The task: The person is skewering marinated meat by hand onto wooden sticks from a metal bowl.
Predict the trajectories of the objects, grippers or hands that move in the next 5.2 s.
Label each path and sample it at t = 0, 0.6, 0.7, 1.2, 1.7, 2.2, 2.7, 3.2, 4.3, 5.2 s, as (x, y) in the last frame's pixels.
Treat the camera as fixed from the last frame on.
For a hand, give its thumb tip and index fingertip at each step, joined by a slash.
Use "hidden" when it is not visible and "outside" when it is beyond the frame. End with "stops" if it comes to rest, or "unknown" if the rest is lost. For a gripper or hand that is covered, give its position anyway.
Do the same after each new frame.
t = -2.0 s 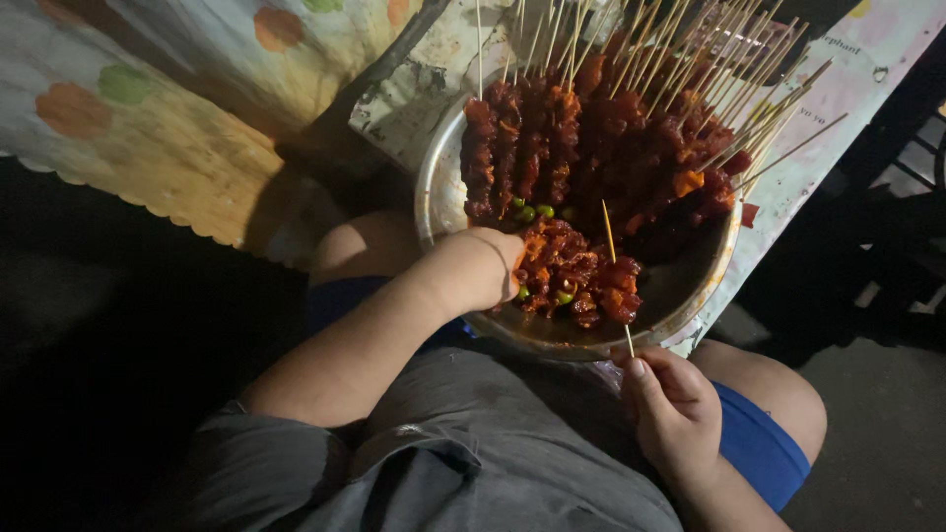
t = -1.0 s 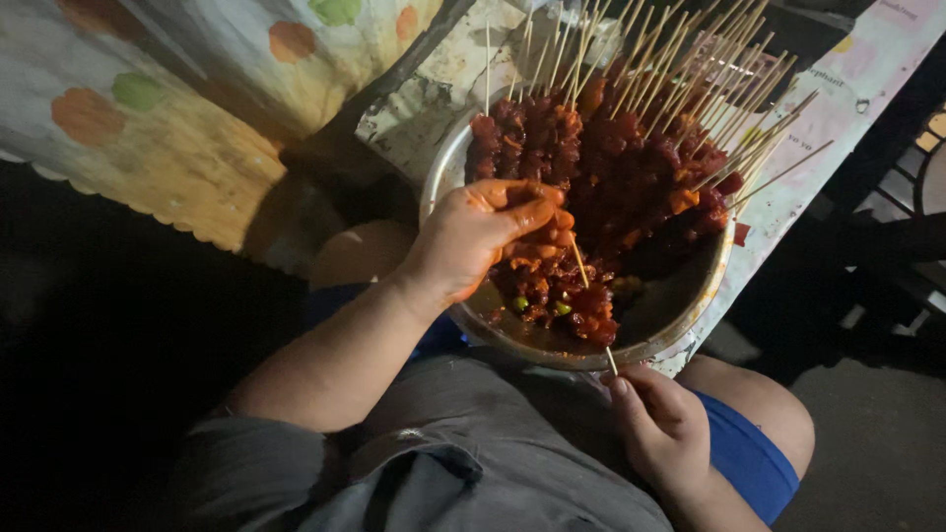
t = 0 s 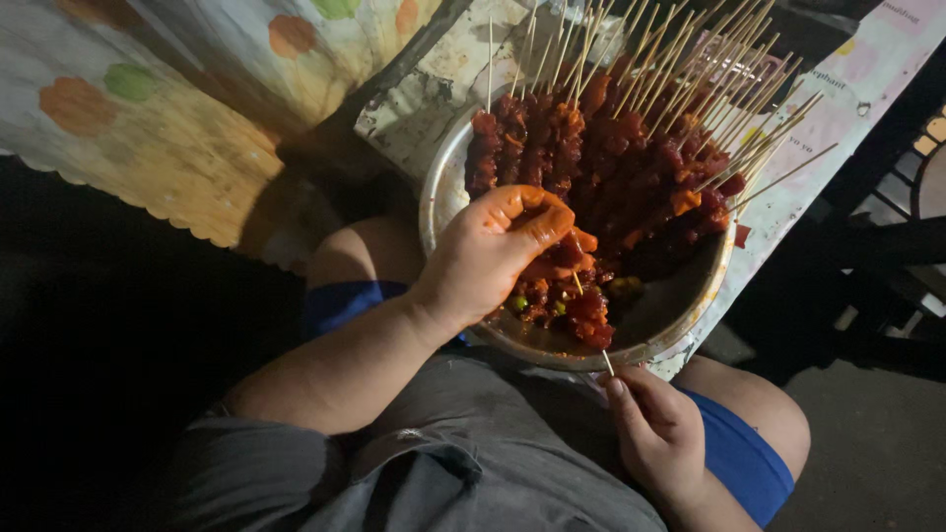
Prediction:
wooden skewer with meat: (590, 316) (596, 320) (594, 317) (608, 317) (606, 295) (602, 292) (591, 300) (597, 298) (632, 286) (631, 287)
red marinated meat piece: (568, 248) (580, 262) (583, 261) (597, 276) (600, 262) (598, 262) (586, 279) (591, 277) (629, 268) (629, 269)
left hand: (555, 216)/(570, 215) (570, 243)/(581, 242) (569, 245)/(580, 242) (583, 269)/(597, 248) (611, 295)/(626, 291) (620, 317)/(632, 307) (581, 245)/(610, 257) (604, 296)/(620, 272) (490, 274)/(497, 268) (539, 315)/(528, 315)
right hand: (612, 386)/(603, 379) (616, 388)/(608, 380) (616, 387)/(607, 379) (623, 393)/(610, 387) (618, 382)/(608, 376) (615, 385)/(606, 379) (611, 387)/(602, 380) (615, 385)/(609, 380) (644, 383)/(634, 373) (646, 385)/(635, 377)

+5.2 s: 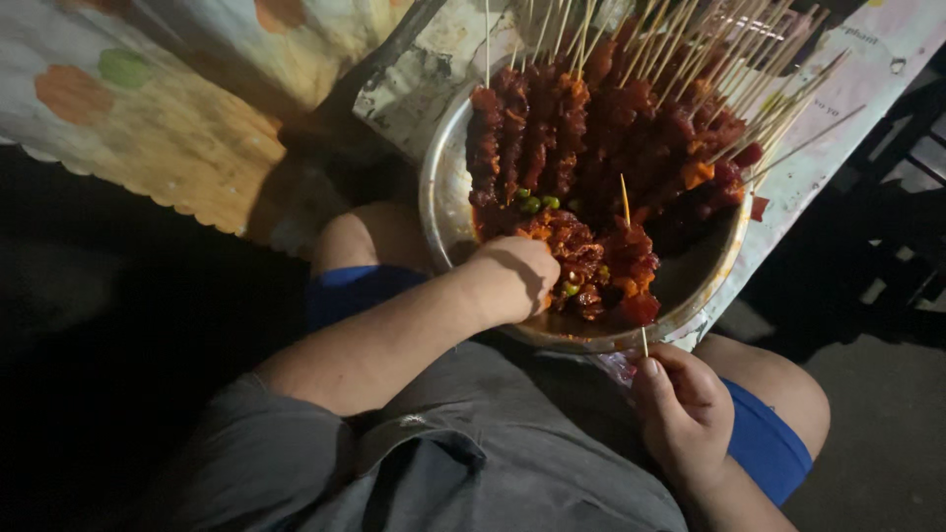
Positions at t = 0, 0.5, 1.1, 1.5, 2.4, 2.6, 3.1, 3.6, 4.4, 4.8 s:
wooden skewer with meat: (634, 267) (633, 268) (586, 288) (589, 288) (597, 288) (598, 289) (595, 286) stops
red marinated meat piece: (631, 248) (629, 249) (579, 270) (583, 272) (590, 271) (592, 272) (590, 271) (582, 278) stops
red marinated meat strip: hidden (553, 229) (532, 197) (551, 199) (566, 218) (564, 216) (563, 218) (561, 236) (570, 239) (571, 241)
left hand: (539, 298)/(529, 299) (549, 243)/(574, 224) (523, 164)/(544, 169) (538, 180)/(556, 182) (543, 186)/(562, 184) (541, 189)/(564, 181) (542, 200)/(565, 182) (553, 200)/(572, 185) (555, 213)/(573, 215) (557, 224)/(577, 220)
right hand: (650, 368)/(639, 359) (648, 367)/(638, 357) (615, 380)/(608, 371) (619, 377)/(610, 370) stops

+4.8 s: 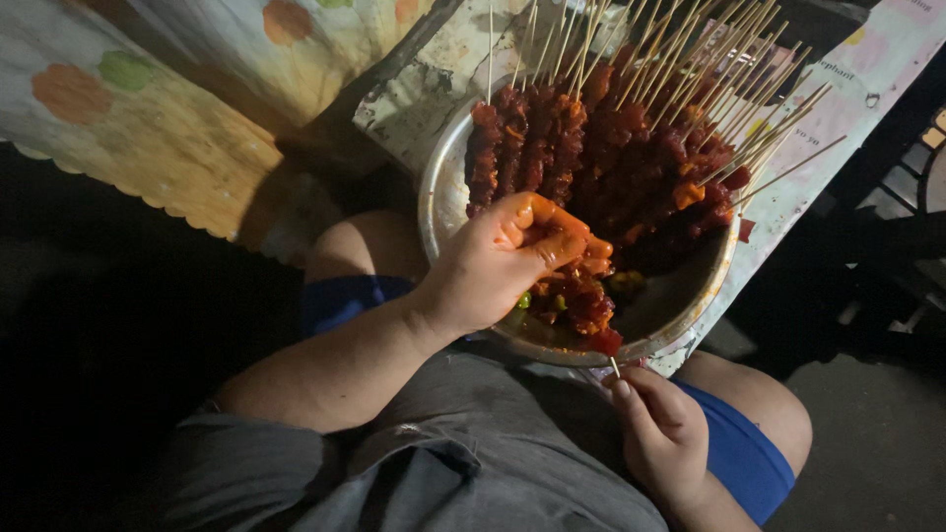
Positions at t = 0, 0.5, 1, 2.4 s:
wooden skewer with meat: (590, 304) (588, 306) (593, 308) (599, 276)
red marinated meat piece: (585, 294) (585, 300) (588, 300) (598, 272)
red marinated meat strip: (581, 256) (577, 261) (586, 268) (590, 223)
left hand: (568, 238)/(587, 236) (567, 228)/(591, 236) (575, 247)/(596, 240) (605, 281)/(622, 263)

